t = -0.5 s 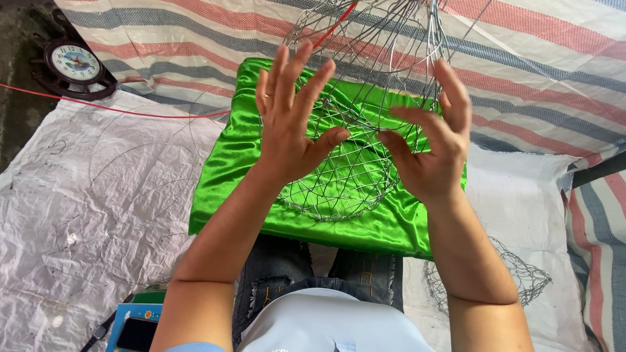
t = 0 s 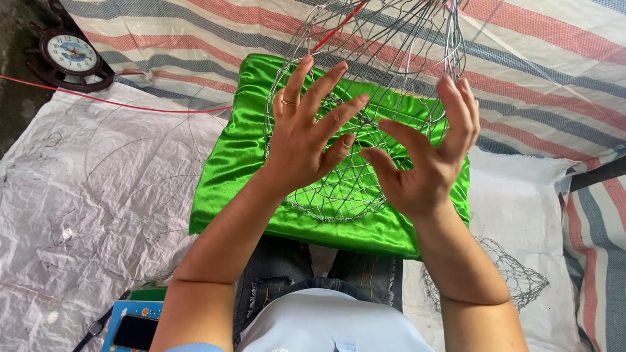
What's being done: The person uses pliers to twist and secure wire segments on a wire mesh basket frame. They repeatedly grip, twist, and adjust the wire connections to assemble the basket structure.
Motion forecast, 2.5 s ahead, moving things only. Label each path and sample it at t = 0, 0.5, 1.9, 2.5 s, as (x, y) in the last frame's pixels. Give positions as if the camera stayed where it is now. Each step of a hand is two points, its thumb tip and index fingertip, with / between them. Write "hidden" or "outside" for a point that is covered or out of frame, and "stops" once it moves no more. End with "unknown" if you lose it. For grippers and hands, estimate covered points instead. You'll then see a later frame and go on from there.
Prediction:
left hand: (356, 134)/(364, 98) (360, 133)/(359, 103) (347, 141)/(335, 99) (315, 160)/(295, 125)
right hand: (367, 145)/(383, 119) (348, 136)/(373, 118) (410, 136)/(432, 118) (416, 122)/(443, 106)

